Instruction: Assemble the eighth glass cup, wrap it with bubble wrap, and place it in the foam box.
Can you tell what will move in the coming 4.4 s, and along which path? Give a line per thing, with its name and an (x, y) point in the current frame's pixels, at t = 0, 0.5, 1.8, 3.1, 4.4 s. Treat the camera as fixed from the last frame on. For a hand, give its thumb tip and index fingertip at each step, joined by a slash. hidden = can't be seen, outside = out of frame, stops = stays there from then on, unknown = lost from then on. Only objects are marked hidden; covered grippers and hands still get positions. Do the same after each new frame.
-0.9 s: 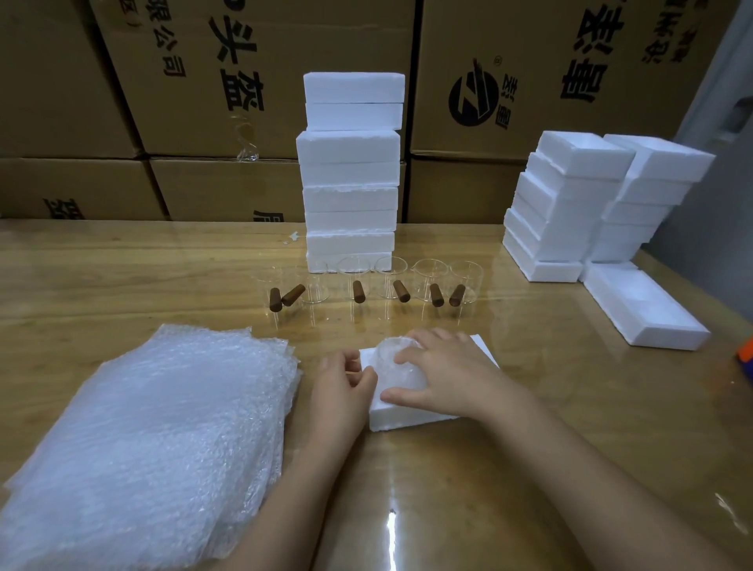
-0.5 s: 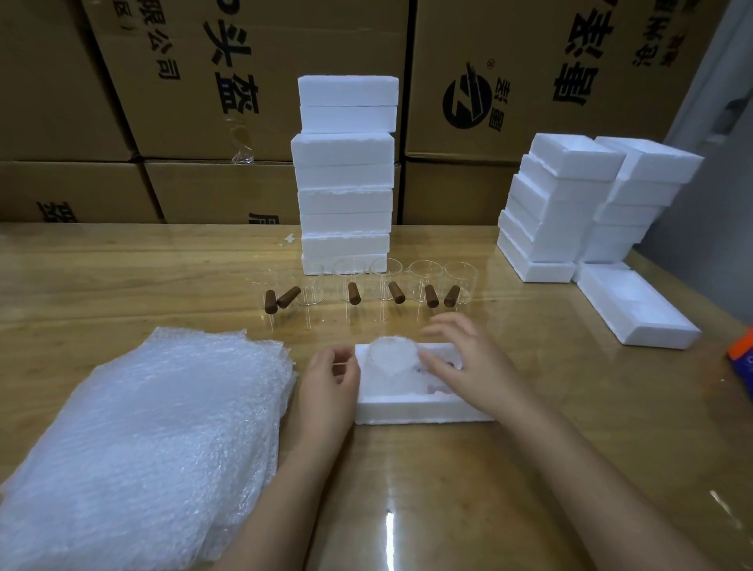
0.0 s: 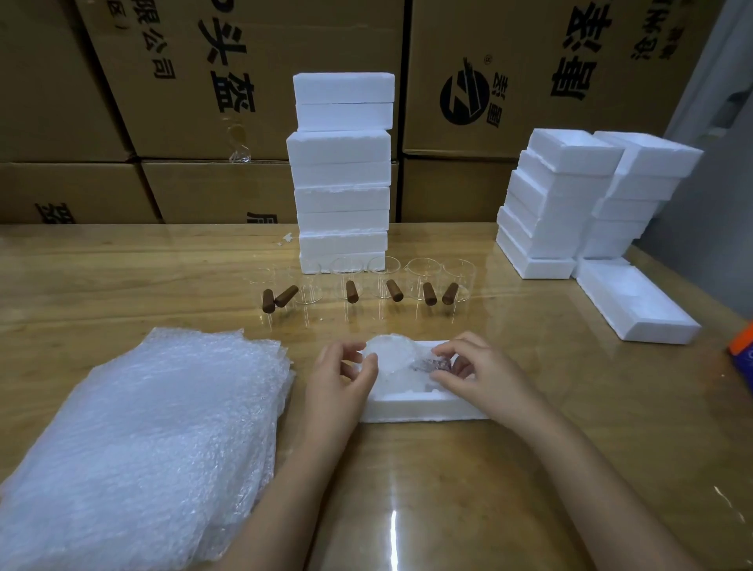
white foam box base: (421, 392) (421, 392) (421, 392) (421, 392) (441, 335)
white foam box lid: (635, 300) (635, 300) (497, 279) (426, 351) (435, 275)
left hand: (371, 355)/(368, 346) (372, 356)/(367, 348) (341, 311)/(347, 296) (369, 333)/(363, 333) (402, 357)/(423, 283)
right hand: (432, 372)/(429, 358) (432, 366)/(429, 349) (550, 280)/(550, 255) (458, 323)/(465, 320) (480, 265)/(461, 283)

